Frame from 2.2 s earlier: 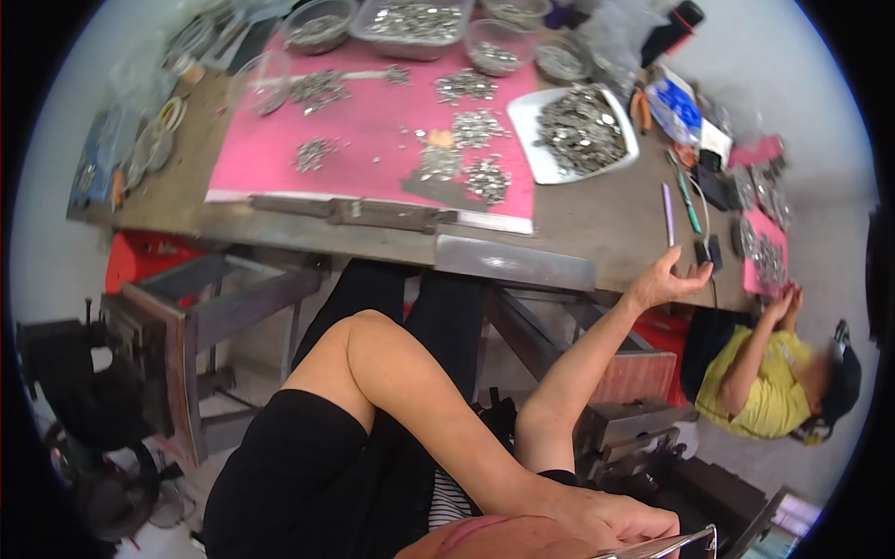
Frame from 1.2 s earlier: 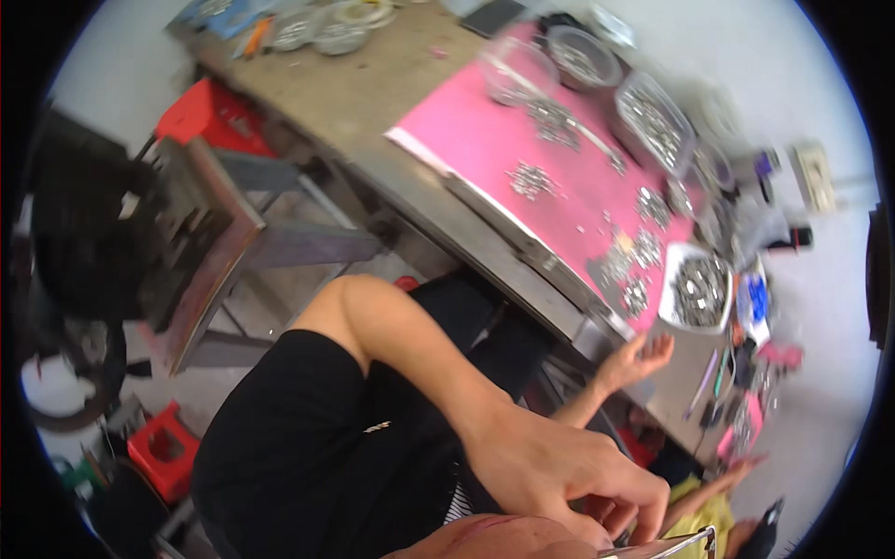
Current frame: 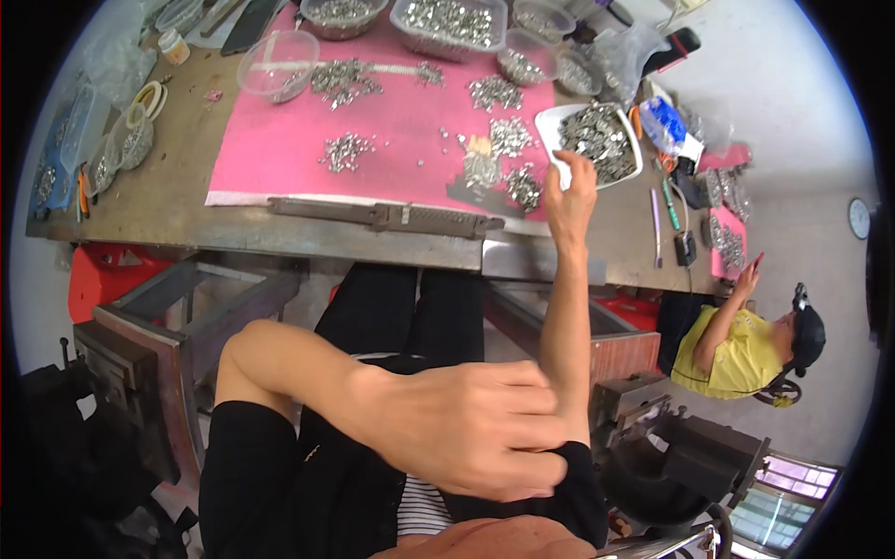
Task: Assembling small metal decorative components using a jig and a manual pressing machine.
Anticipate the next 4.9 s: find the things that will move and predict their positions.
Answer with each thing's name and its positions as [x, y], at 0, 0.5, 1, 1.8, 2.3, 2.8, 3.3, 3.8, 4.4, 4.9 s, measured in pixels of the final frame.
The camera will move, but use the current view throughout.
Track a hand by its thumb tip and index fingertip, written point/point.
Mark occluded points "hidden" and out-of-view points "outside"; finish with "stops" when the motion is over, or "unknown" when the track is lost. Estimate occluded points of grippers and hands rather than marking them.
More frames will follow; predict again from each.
left hand: [535, 476]/[524, 463] [554, 494]/[611, 488] [516, 482]/[575, 489] [482, 382]/[504, 384] [432, 254]/[449, 249] [430, 251]/[435, 264] [438, 271]/[448, 279] [425, 272]/[435, 268] [432, 281]/[444, 277] [438, 288]/[447, 285]
right hand: [553, 168]/[557, 154] [562, 171]/[563, 162] [531, 147]/[539, 149] [523, 139]/[526, 136] [486, 213]/[489, 210] [451, 274]/[454, 270] [460, 278]/[465, 273] [474, 222]/[480, 218] [477, 225]/[478, 219] [473, 220]/[482, 207]

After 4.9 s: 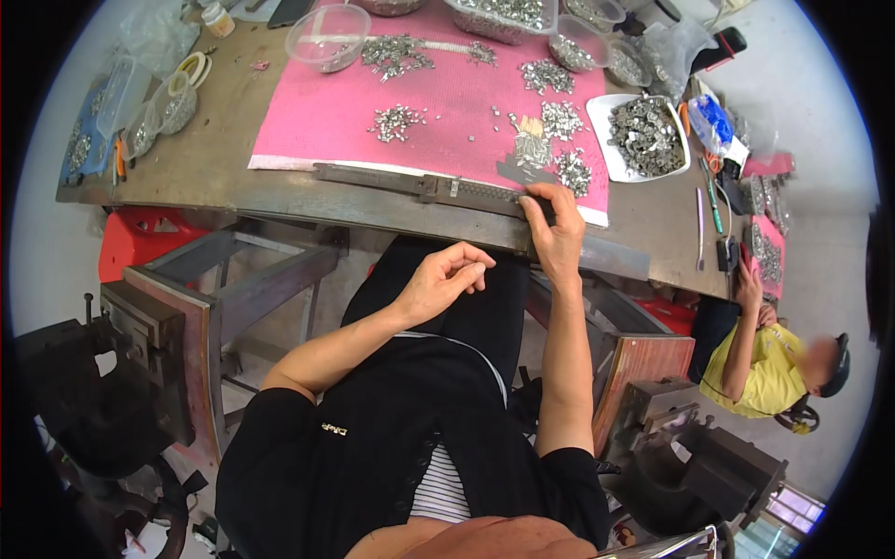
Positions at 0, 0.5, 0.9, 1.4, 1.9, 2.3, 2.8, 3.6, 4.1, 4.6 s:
left hand: [481, 268]/[490, 266] [440, 233]/[452, 225] [341, 131]/[342, 120] [376, 136]/[372, 131] [369, 132]/[367, 126] [368, 132]/[371, 125] [363, 133]/[363, 129] [360, 135]/[357, 129] stops
right hand: [522, 201]/[531, 190] [515, 214]/[524, 189] [251, 482]/[203, 430] [305, 426]/[276, 400] [373, 372]/[336, 371] [472, 107]/[467, 93] [445, 120]/[448, 116] [480, 191]/[486, 185] [432, 135]/[439, 130] [481, 194]/[486, 188]

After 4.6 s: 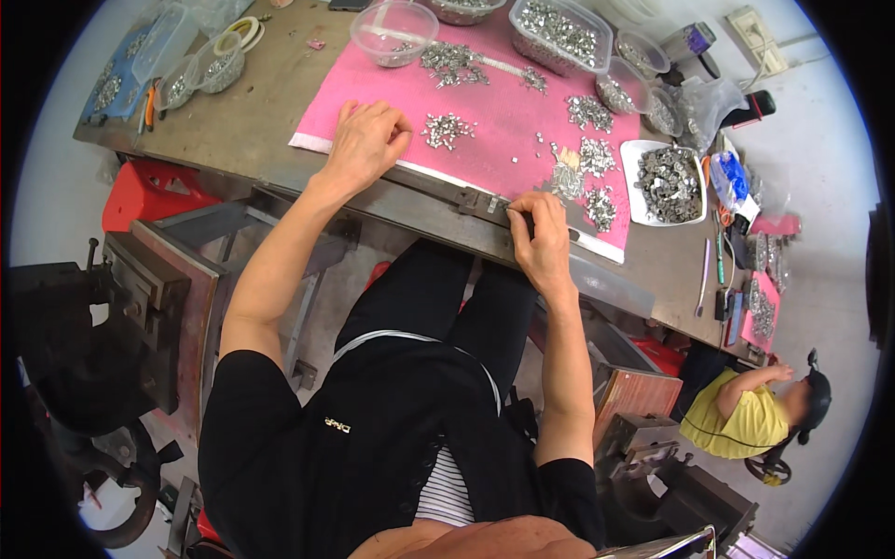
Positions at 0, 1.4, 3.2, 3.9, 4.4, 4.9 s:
left hand: [404, 135]/[400, 132] [496, 209]/[501, 201] [425, 141]/[421, 131] stops
right hand: [512, 213]/[519, 209] [551, 220]/[551, 213] [511, 170]/[510, 161] [476, 151]/[479, 147] [521, 184]/[526, 180] [516, 217]/[520, 209]

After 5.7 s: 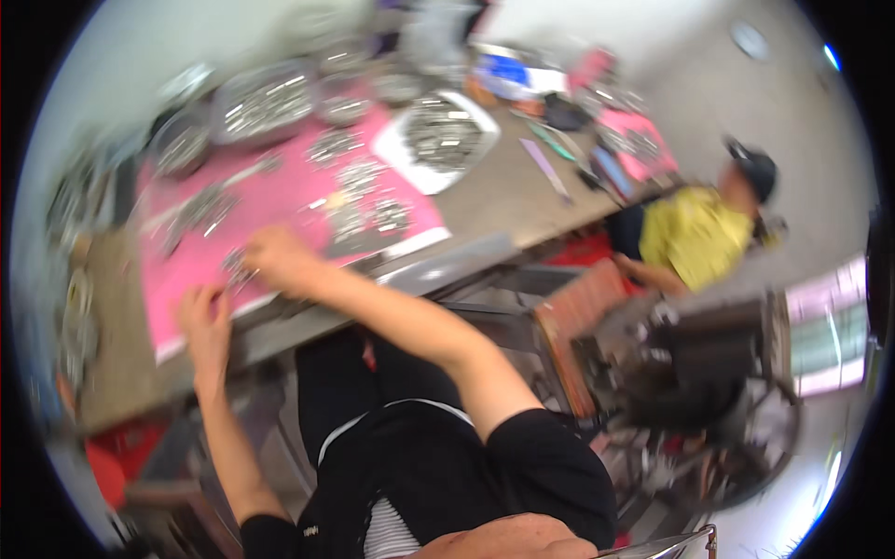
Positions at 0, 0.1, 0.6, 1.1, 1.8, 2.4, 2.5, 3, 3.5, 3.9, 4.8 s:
left hand: [222, 296]/[218, 294] [222, 294]/[218, 292] [217, 294]/[213, 290] [218, 293]/[214, 292] [216, 292]/[211, 290] [217, 292]/[212, 291] [217, 293]/[213, 291] [217, 293]/[213, 291] [216, 293]/[212, 291] [218, 293]/[214, 290] [316, 291]/[310, 288]
right hand: [256, 273]/[251, 268] [257, 272]/[256, 267] [254, 269]/[252, 259] [256, 267]/[256, 257] [255, 265]/[255, 257] [302, 257]/[307, 251] [329, 253]/[336, 249] [371, 242]/[377, 241] [376, 238]/[381, 236] [380, 237]/[385, 236] [352, 273]/[353, 268]

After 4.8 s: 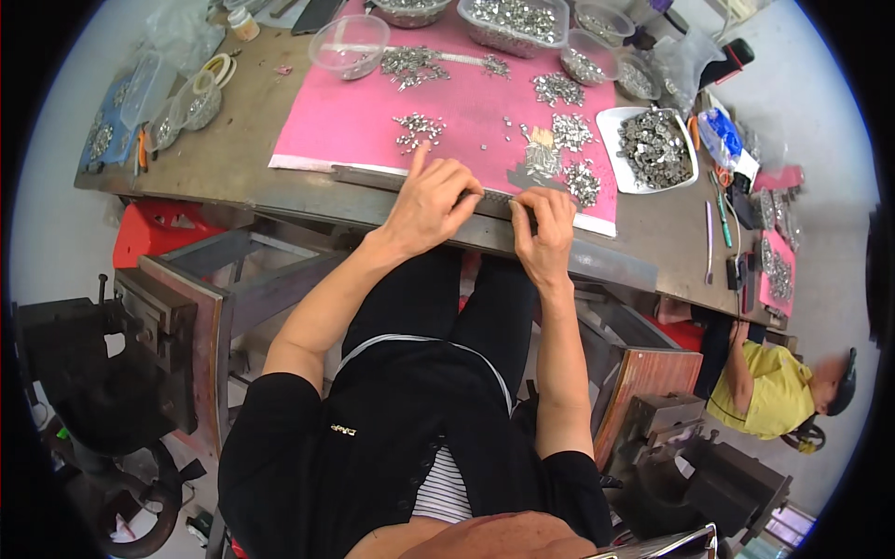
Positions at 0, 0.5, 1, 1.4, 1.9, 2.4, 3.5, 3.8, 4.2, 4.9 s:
left hand: [475, 198]/[471, 192] [483, 202]/[480, 195] [463, 180]/[467, 174] [401, 160]/[405, 152] [423, 177]/[426, 169] [393, 152]/[391, 147] [393, 157]/[393, 156] [392, 156]/[391, 155] [452, 180]/[451, 177] [496, 203]/[498, 195]
right hand: [516, 204]/[522, 200] [502, 206]/[506, 199] [503, 203]/[510, 194] [504, 202]/[510, 192] [492, 210]/[489, 196] [448, 146]/[447, 138] [521, 202]/[525, 197] [509, 204]/[513, 198] [518, 207]/[520, 200] [545, 209]/[547, 202]

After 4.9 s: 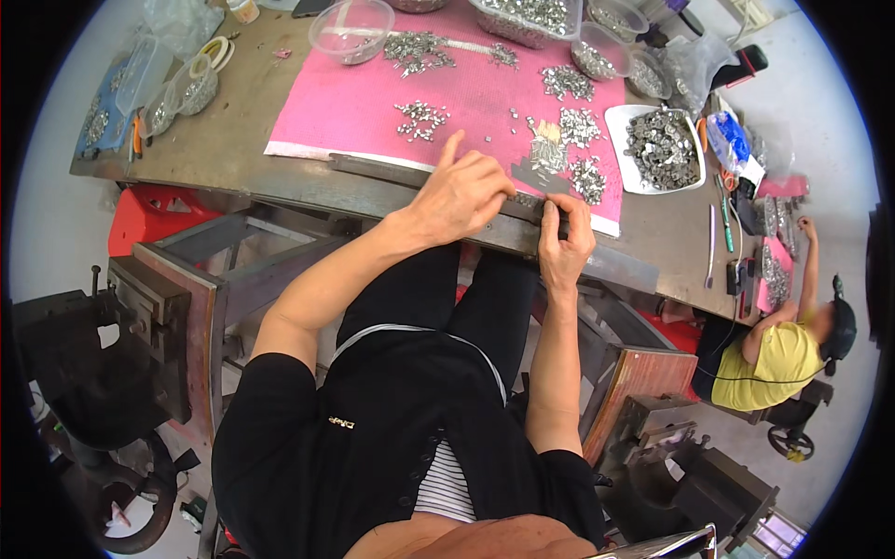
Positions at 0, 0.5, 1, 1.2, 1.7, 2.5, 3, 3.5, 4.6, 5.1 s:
left hand: [499, 196]/[502, 189] [453, 194]/[448, 168] [452, 201]/[445, 177] [452, 210]/[445, 193] [450, 206]/[444, 189] [492, 197]/[493, 192] [486, 194]/[489, 186] [493, 201]/[494, 194] [490, 200]/[491, 190] [497, 189]/[493, 180]
right hand: [550, 205]/[552, 198] [520, 216]/[521, 196] [533, 221]/[548, 198] [529, 227]/[548, 208] [530, 225]/[549, 203] [530, 217]/[548, 193] [530, 218]/[548, 194] [532, 217]/[549, 195] [511, 207]/[519, 186] [519, 206]/[524, 190]

